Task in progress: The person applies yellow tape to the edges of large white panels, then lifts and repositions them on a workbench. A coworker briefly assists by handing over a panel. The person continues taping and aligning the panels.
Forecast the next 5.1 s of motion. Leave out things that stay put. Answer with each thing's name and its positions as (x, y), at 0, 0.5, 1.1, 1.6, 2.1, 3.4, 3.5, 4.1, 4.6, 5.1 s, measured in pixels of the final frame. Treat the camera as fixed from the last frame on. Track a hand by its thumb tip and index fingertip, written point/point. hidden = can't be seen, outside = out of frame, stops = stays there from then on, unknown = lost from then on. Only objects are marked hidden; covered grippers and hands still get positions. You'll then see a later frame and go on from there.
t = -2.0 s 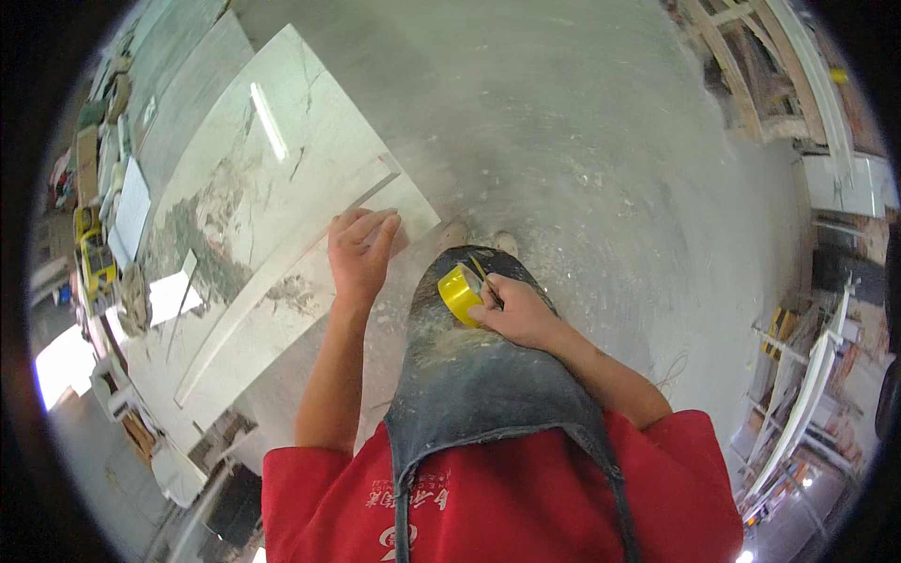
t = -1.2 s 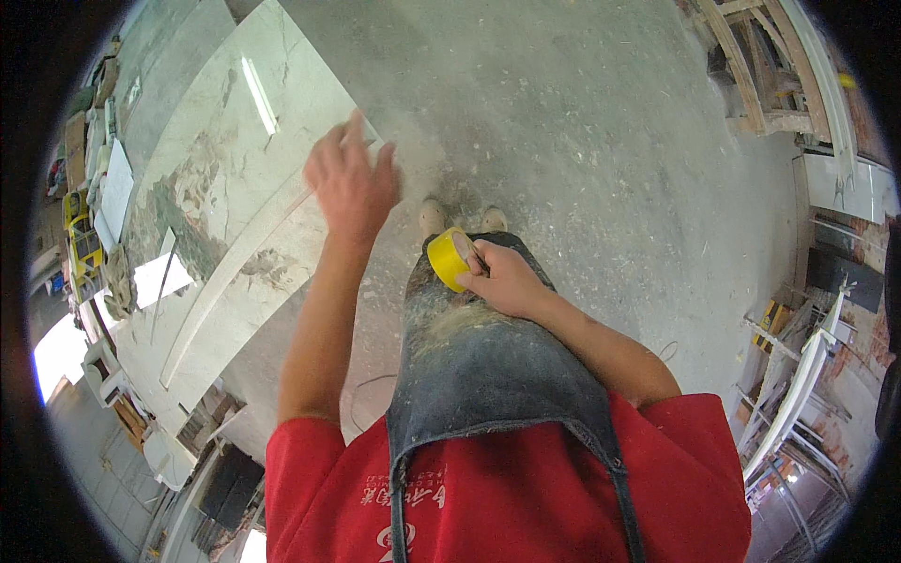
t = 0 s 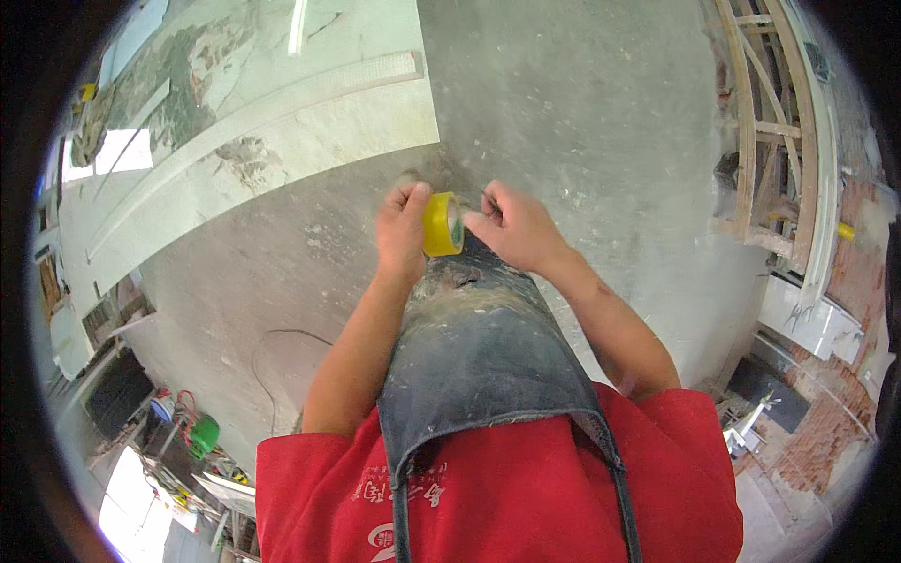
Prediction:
yellow tape roll: (443, 224) (448, 223) (463, 235) (357, 244) (266, 246) (275, 254) (275, 254) (285, 255) (282, 256) (302, 269)
slim utility knife: (487, 207) (476, 171) (469, 171) (393, 236) (297, 254) (297, 268) (298, 263) (287, 230) (285, 217) (338, 216)
left hand: (423, 186)/(430, 189) (428, 185)/(431, 190) (444, 197)/(444, 201) (331, 213)/(331, 212) (236, 188)/(239, 189) (259, 229)/(259, 204) (259, 232)/(260, 211) (269, 226)/(283, 224) (267, 226)/(281, 226) (288, 242)/(297, 242)
right hand: (472, 217)/(493, 213) (488, 179)/(501, 182) (485, 182)/(495, 182) (361, 268)/(393, 253) (269, 269)/(297, 266) (274, 275)/(295, 279) (275, 275)/(296, 278) (292, 243)/(302, 233) (296, 227)/(307, 221) (338, 228)/(357, 228)

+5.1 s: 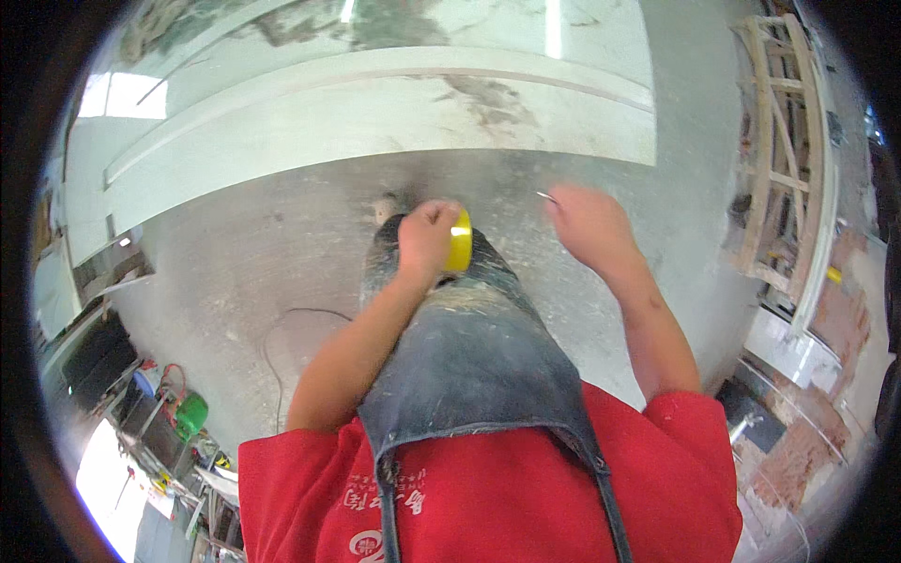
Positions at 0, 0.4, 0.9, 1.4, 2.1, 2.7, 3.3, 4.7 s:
yellow tape roll: (459, 241) (361, 212) (226, 230) (234, 258) (298, 238) (301, 237) (315, 235) (313, 236)
slim utility knife: (546, 197) (407, 202) (244, 246) (275, 249) (319, 254) (323, 249) (340, 233) (320, 189)
left hand: (452, 208)/(453, 211) (349, 202)/(353, 186) (214, 212)/(222, 205) (206, 174)/(213, 167) (292, 112)/(281, 72) (320, 177)/(323, 144) (306, 202)/(323, 202) (306, 201)/(322, 202)
right hand: (549, 209)/(560, 213) (370, 241)/(403, 234) (220, 262)/(244, 259) (229, 278)/(252, 280) (291, 253)/(314, 263) (295, 255)/(318, 263) (332, 242)/(349, 241) (336, 201)/(346, 202)

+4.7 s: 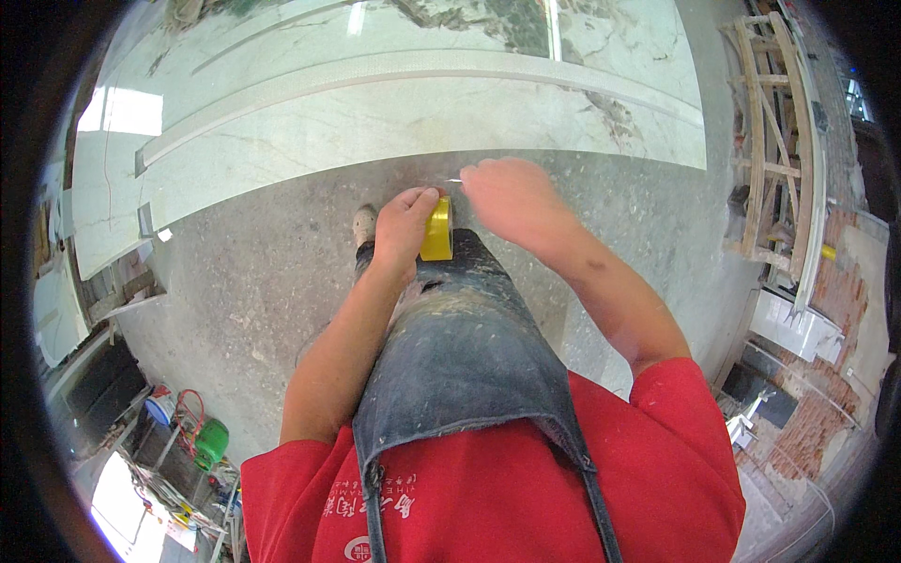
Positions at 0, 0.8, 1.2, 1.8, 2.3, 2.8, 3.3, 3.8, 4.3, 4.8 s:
yellow tape roll: (438, 229) (364, 239) (277, 238) (281, 243) (279, 244) (293, 238) (298, 243) (300, 244) (310, 265) (218, 248)
slim utility knife: (458, 180) (404, 227) (311, 239) (301, 259) (304, 257) (318, 243) (311, 204) (305, 197) (357, 184) (355, 56)
left hand: (434, 192)/(445, 196) (347, 221)/(347, 208) (251, 211)/(259, 207) (253, 147)/(240, 111) (298, 135)/(298, 102) (281, 222)/(293, 210) (276, 217)/(289, 215) (278, 215)/(291, 215) (291, 237)/(297, 235) (201, 260)/(203, 244)
right hand: (481, 192)/(484, 194) (373, 258)/(401, 245) (277, 262)/(305, 258) (274, 263)/(295, 270) (276, 264)/(299, 270) (296, 263)/(315, 261) (307, 217)/(320, 213) (304, 208)/(315, 206) (342, 201)/(355, 193) (334, 69)/(331, 46)

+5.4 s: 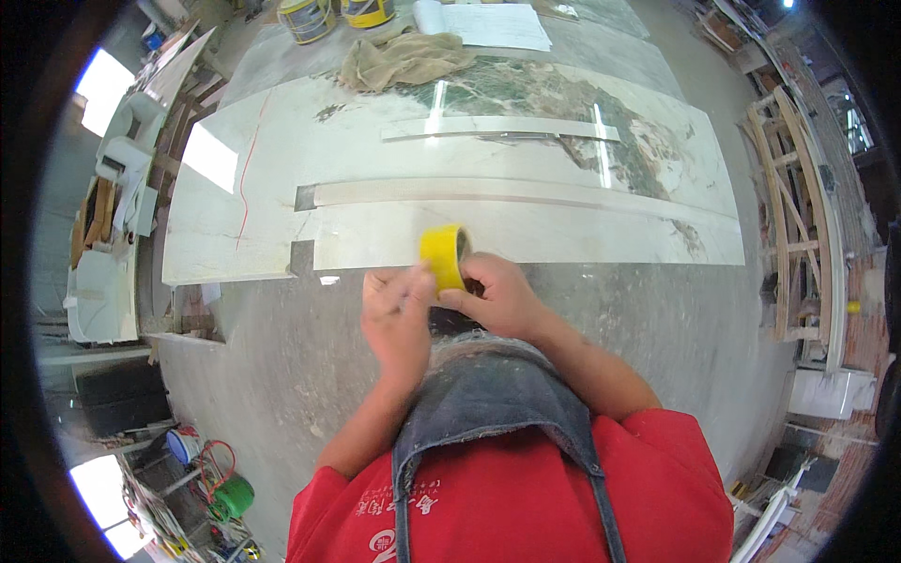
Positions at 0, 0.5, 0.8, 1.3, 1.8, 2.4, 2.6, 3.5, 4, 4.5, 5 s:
yellow tape roll: (445, 259) (472, 243) (373, 143) (331, 119) stops
long white stone strip: (535, 191) (535, 191) (535, 191) (535, 191) (565, 206) (562, 247) (569, 276) (548, 332) (478, 293) (497, 264) (502, 263)
left hand: (429, 280)/(425, 266) (458, 275)/(456, 242) (377, 175)/(378, 157) (333, 202)/(330, 180) (313, 200)/(314, 188) (278, 271)/(258, 245) (292, 314)/(270, 286) (281, 292)/(289, 297) (306, 300)/(304, 296) (317, 278)/(320, 267) (329, 267)/(319, 265)
right hand: (446, 295)/(455, 286) (480, 250)/(467, 243) (540, 268)/(533, 261) (571, 270)/(565, 265) (585, 227)/(577, 228) (626, 230)/(618, 229) (642, 254)/(633, 259) (618, 321)/(611, 322) (610, 283)/(607, 282) (645, 252)/(636, 248) (657, 247)/(648, 240)

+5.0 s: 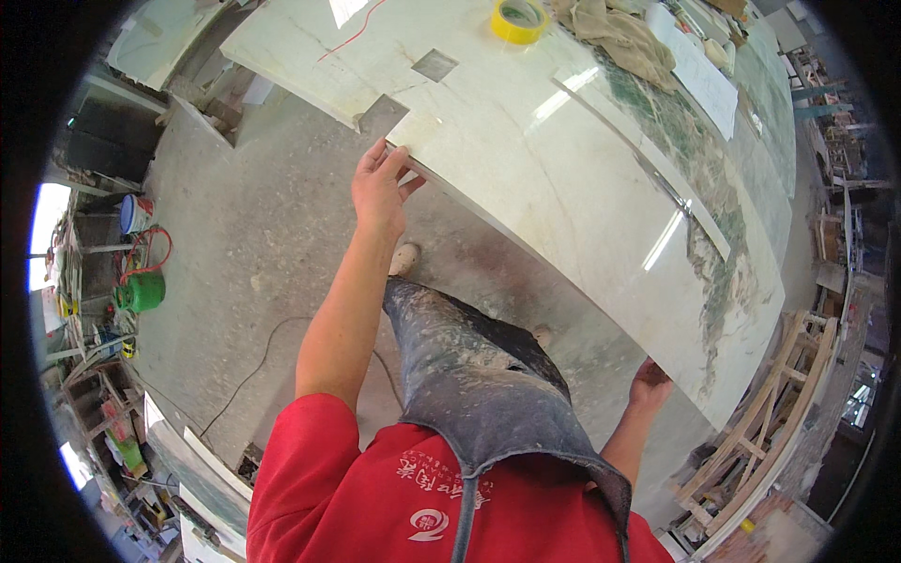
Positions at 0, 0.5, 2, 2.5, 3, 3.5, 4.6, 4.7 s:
long white stone strip: (552, 273) (552, 267) (652, 372) (689, 332) (735, 433) stops
left hand: (403, 148)/(390, 139) (403, 148)/(388, 135) (308, 103)/(332, 94) (410, 57)/(410, 55) (618, 166)/(618, 149) (746, 295)/(748, 279) (665, 545)/(661, 542) (665, 548)/(660, 545)
right hand: (675, 364)/(673, 352) (672, 374)/(674, 358) (668, 383)/(660, 381) (679, 320)/(669, 316) (674, 399)/(664, 394) (655, 494)/(651, 488) outside outside

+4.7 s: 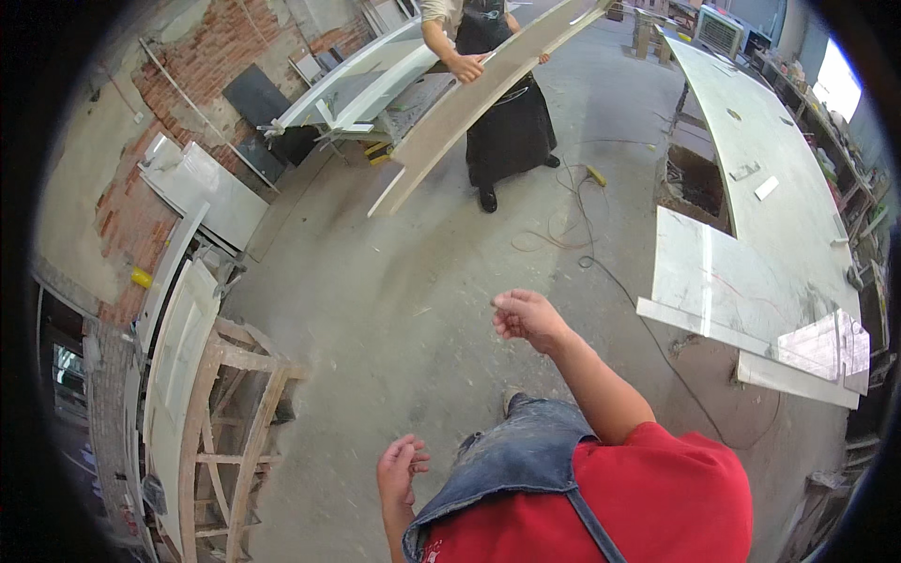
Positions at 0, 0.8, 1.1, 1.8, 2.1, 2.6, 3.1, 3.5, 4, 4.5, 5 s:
left hand: (408, 447)/(410, 438) (280, 311)/(291, 316) (264, 372)/(279, 375) (313, 443)/(320, 434) (327, 493)/(330, 482) outside/(320, 548) outside outside outside outside outside
right hand: (498, 301)/(496, 307) (527, 140)/(522, 148) (537, 107)/(526, 119) unknown

